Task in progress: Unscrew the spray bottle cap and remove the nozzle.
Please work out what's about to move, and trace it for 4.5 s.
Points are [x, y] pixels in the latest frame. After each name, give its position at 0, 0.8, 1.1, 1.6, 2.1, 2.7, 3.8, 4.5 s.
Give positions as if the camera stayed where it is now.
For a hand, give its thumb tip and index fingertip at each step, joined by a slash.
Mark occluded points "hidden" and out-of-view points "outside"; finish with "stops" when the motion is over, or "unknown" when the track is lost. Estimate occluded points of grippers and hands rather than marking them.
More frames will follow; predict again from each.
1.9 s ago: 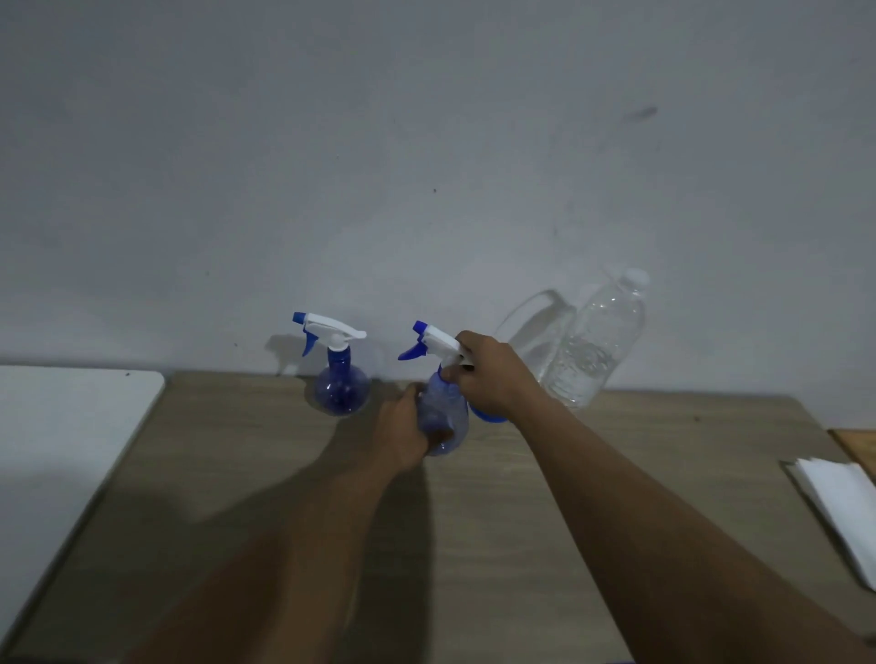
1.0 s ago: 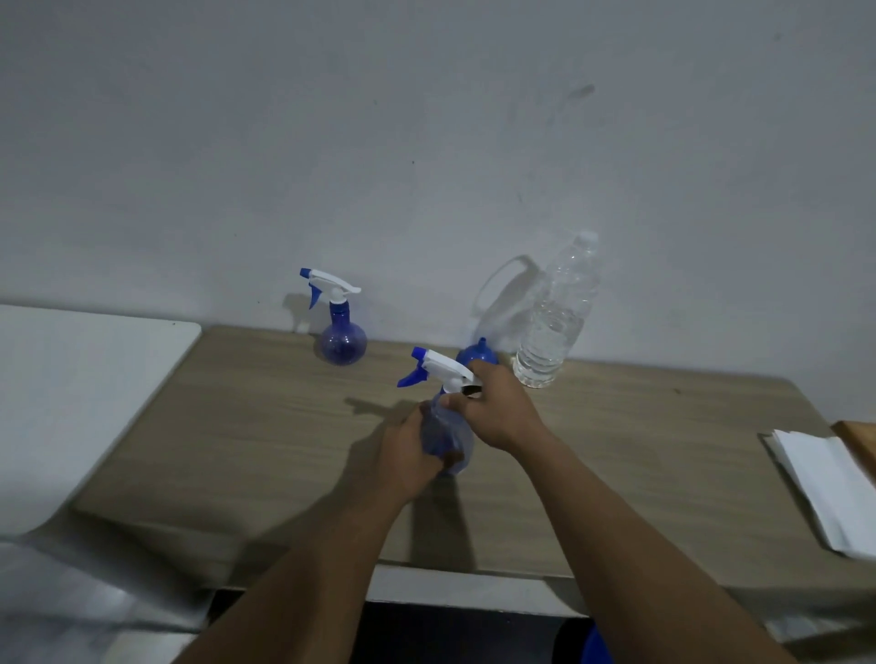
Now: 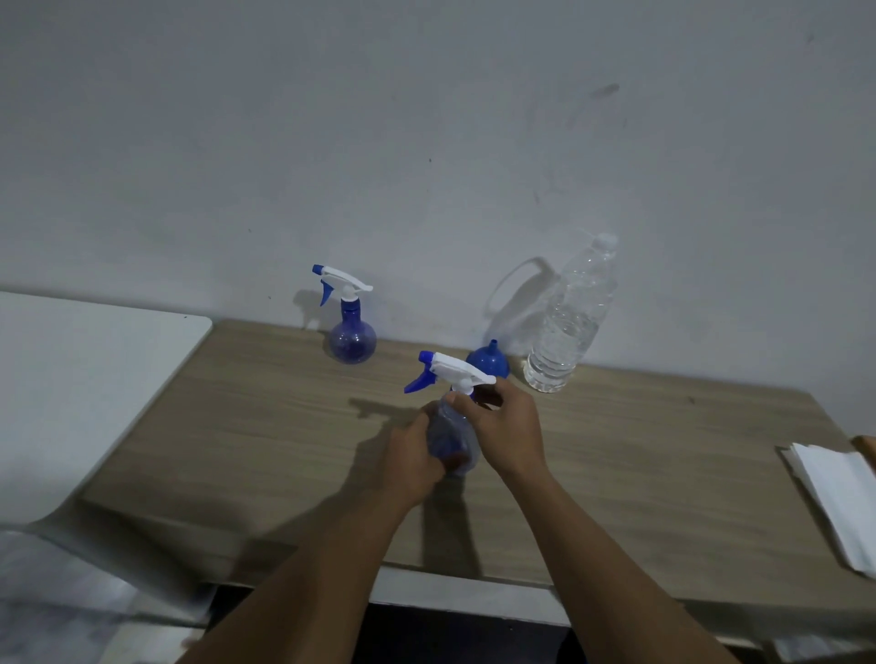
white and blue spray nozzle with tube: [453, 372] [465, 382] [465, 382] [461, 382] [461, 384] [465, 369] [587, 271] [503, 434]
left hand: [468, 451]/[447, 414] [470, 456]/[447, 417] [471, 450]/[448, 415] [458, 445]/[441, 416] [456, 442]/[443, 410] [456, 438]/[438, 411] [467, 461]/[447, 410] [455, 456]/[431, 402]
right hand: [452, 395]/[463, 384] [462, 400]/[458, 379] [460, 403]/[460, 375] [457, 401]/[464, 380] [456, 401]/[467, 374] [467, 388]/[463, 360] [575, 294]/[598, 262] [516, 450]/[525, 437]

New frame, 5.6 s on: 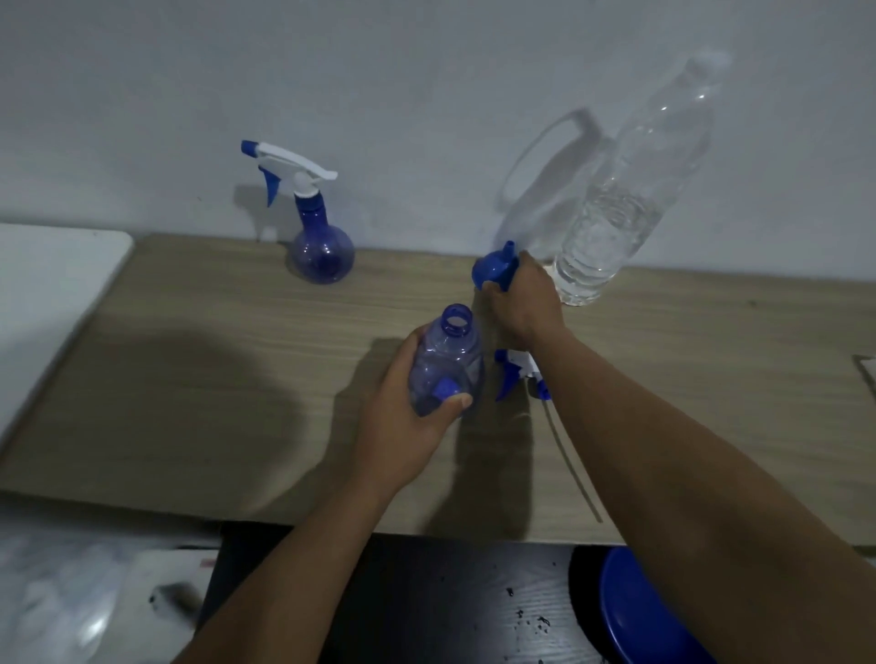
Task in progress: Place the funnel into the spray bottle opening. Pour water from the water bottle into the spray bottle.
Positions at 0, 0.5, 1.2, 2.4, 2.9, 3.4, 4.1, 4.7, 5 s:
blue plastic funnel: [495, 270] [496, 281] [523, 254] [469, 271] [458, 298] [464, 296] [452, 293] stops
large clear plastic water bottle: [635, 189] [635, 189] [635, 189] [635, 189] [635, 189] [635, 189] [635, 189] [635, 189] [663, 175]
left hand: [465, 398]/[437, 328] [466, 399]/[445, 329] [468, 403]/[440, 332] [472, 404]/[435, 335] [471, 407]/[436, 337] [473, 414]/[437, 335] [446, 435]/[400, 384] [619, 329]/[579, 283] [657, 265]/[582, 211]
right hand: [489, 286]/[511, 267] [489, 291]/[515, 271] [502, 260]/[540, 205] [445, 327]/[496, 214] [445, 363]/[488, 252] [452, 348]/[494, 247] [488, 294]/[520, 230] [698, 154]/[784, 84] [668, 130]/[721, 36]

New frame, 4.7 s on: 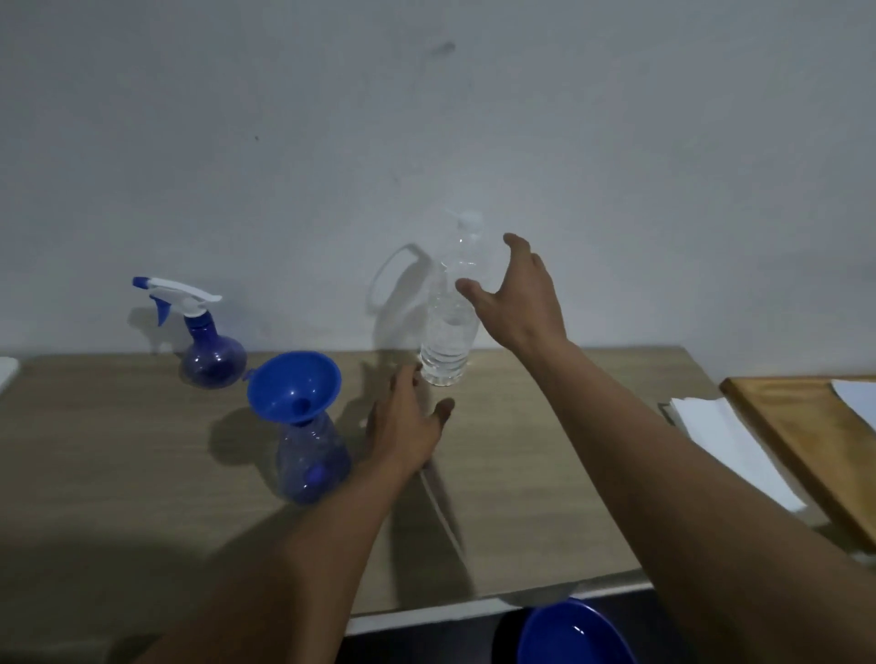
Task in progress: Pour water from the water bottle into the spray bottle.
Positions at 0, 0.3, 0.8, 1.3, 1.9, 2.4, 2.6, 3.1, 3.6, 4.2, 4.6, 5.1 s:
large clear plastic water bottle: [453, 304] [458, 288] [466, 303] [494, 351] stops
small white bottle cap: [469, 220] [469, 220] [474, 227] [509, 268] [536, 275] [535, 274] [532, 274] [528, 270] [542, 262] [616, 498] [580, 484] [543, 469]
left hand: [451, 399]/[421, 366] [485, 347]/[431, 310] [482, 345]/[441, 321] [509, 407]/[461, 367] [517, 397]/[465, 354] [515, 405]/[466, 354] [511, 404]/[468, 355] [510, 402]/[467, 352] [509, 401]/[465, 353] [510, 401]/[466, 355] stops
right hand: [464, 276]/[511, 232] [455, 259]/[478, 202] [466, 262]/[475, 209] [499, 302]/[504, 252] [519, 278]/[511, 272] [516, 281]/[515, 264] [520, 276]/[510, 271] [511, 277]/[509, 269] [528, 255]/[515, 261] [546, 346]/[553, 321] [584, 476]/[581, 445] [534, 462]/[534, 471]

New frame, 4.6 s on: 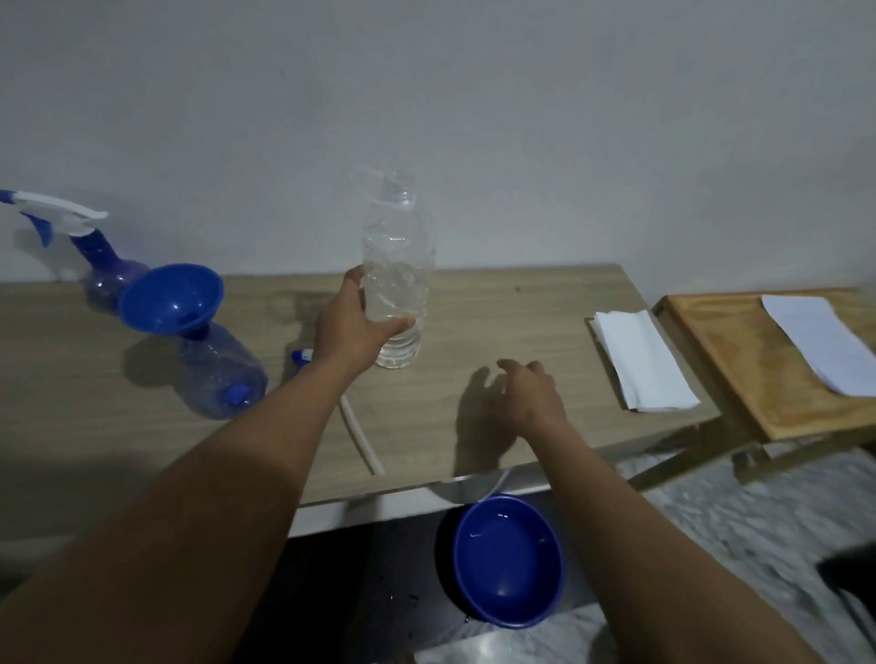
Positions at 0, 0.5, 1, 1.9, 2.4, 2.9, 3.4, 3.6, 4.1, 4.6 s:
large clear plastic water bottle: [397, 274] [401, 275] [401, 274] [367, 279] [318, 225] [246, 326] [216, 326] [198, 324] [239, 350] [266, 343]
small white bottle cap: [477, 393] [449, 382] [437, 371] [430, 377] stops
left hand: [415, 324]/[375, 273] [418, 325]/[377, 275] [419, 323]/[378, 282] [225, 327]/[94, 327] [220, 301]/[137, 271] [217, 308]/[136, 264] [213, 311]/[146, 267] [215, 311]/[147, 266] [218, 311]/[153, 267] [215, 312]/[164, 270]
right hand: [496, 389]/[499, 362] [450, 379]/[453, 387] [433, 375]/[442, 354] [362, 277]/[405, 248] [333, 222]/[390, 160] [292, 309]/[251, 182] [286, 304]/[237, 171] [282, 299]/[228, 162] [289, 323]/[214, 212] [306, 323]/[227, 227]

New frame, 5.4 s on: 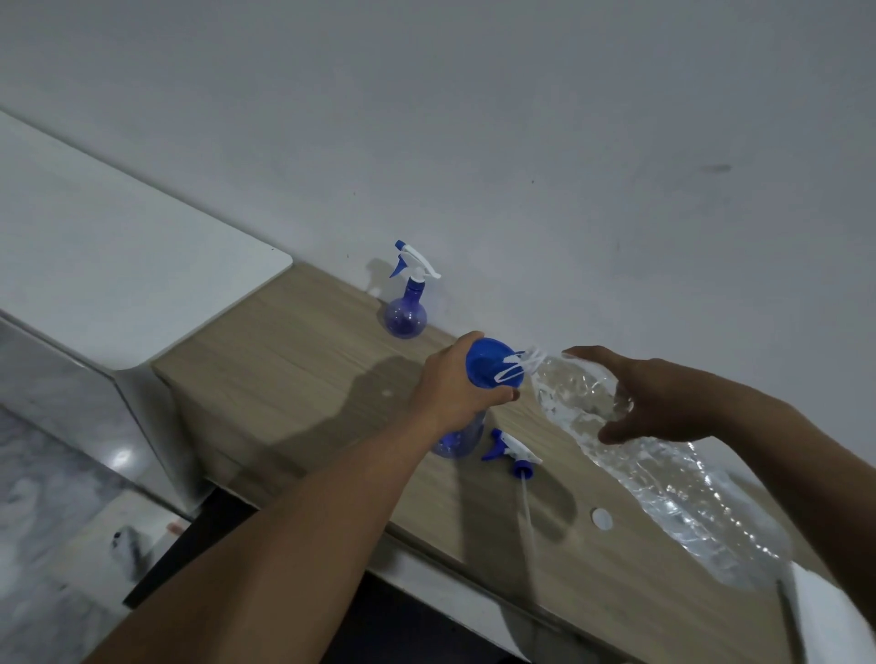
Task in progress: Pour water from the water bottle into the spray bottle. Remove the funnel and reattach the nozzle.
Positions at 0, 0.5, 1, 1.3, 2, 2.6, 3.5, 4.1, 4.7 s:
blue plastic funnel: [493, 364] [495, 364] [496, 365] [498, 366] [500, 365] [502, 364] [489, 354] [517, 353] [530, 372]
large clear plastic water bottle: [654, 463] [591, 425] [623, 408] [634, 406] stops
left hand: [520, 394]/[491, 346] [522, 391]/[489, 339] [521, 390]/[489, 338] [521, 390]/[489, 339] [526, 387]/[491, 337] [529, 389]/[492, 334] [489, 427]/[468, 389] [474, 428]/[470, 392] [471, 428]/[469, 397]
right hand: [594, 438]/[564, 347] [570, 410]/[608, 330] [604, 400]/[663, 355] [612, 398]/[682, 364] [630, 380]/[729, 350] [635, 346]/[720, 307] [468, 368]/[492, 312] [493, 367]/[514, 324] [507, 387]/[536, 358]

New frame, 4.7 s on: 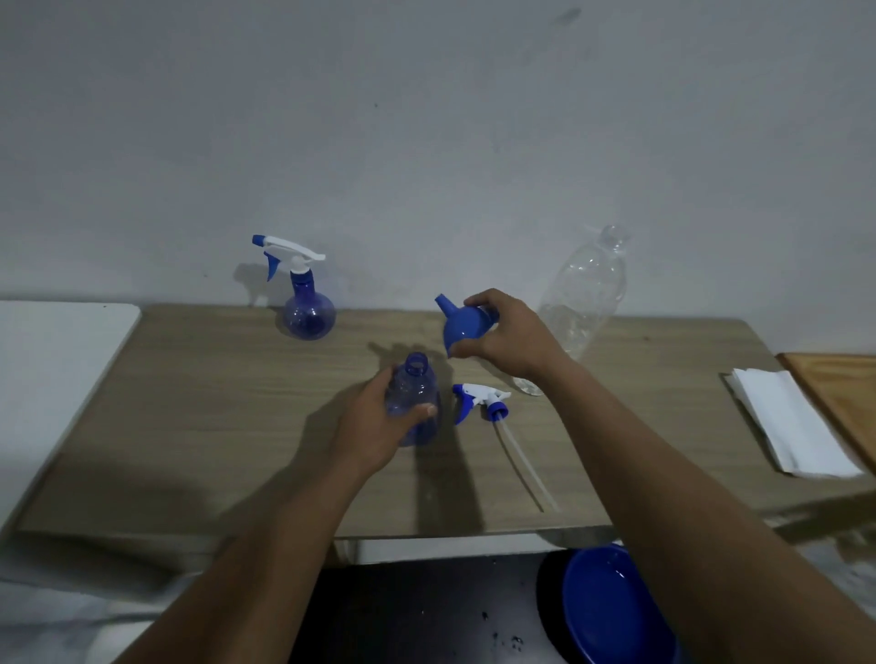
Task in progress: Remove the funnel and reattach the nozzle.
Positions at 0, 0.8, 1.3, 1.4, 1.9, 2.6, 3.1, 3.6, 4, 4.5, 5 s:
white and blue spray nozzle with tube: [482, 397] [482, 397] [477, 395] [475, 401] [506, 260] [447, 203] [420, 333] [401, 338] [397, 337] [408, 336] [412, 331]
blue plastic funnel: [465, 326] [450, 356] stops
left hand: [433, 409]/[415, 378] [431, 410]/[411, 368] [435, 413]/[408, 367] [432, 414]/[407, 370] [427, 415]/[406, 377] [412, 404]/[423, 390] [426, 413]/[409, 374] [424, 414]/[406, 374] [425, 420]/[413, 383] [427, 415]/[414, 371] [423, 411]/[414, 370]
right hand: [450, 351]/[465, 306] [450, 371]/[469, 326] [474, 400]/[484, 398] [468, 405]/[484, 409] [518, 272]/[526, 244] [452, 233]/[467, 209] [427, 355]/[433, 335] [415, 352]/[406, 323] [415, 356]/[403, 320] [416, 366]/[416, 358] [409, 369]/[411, 357]

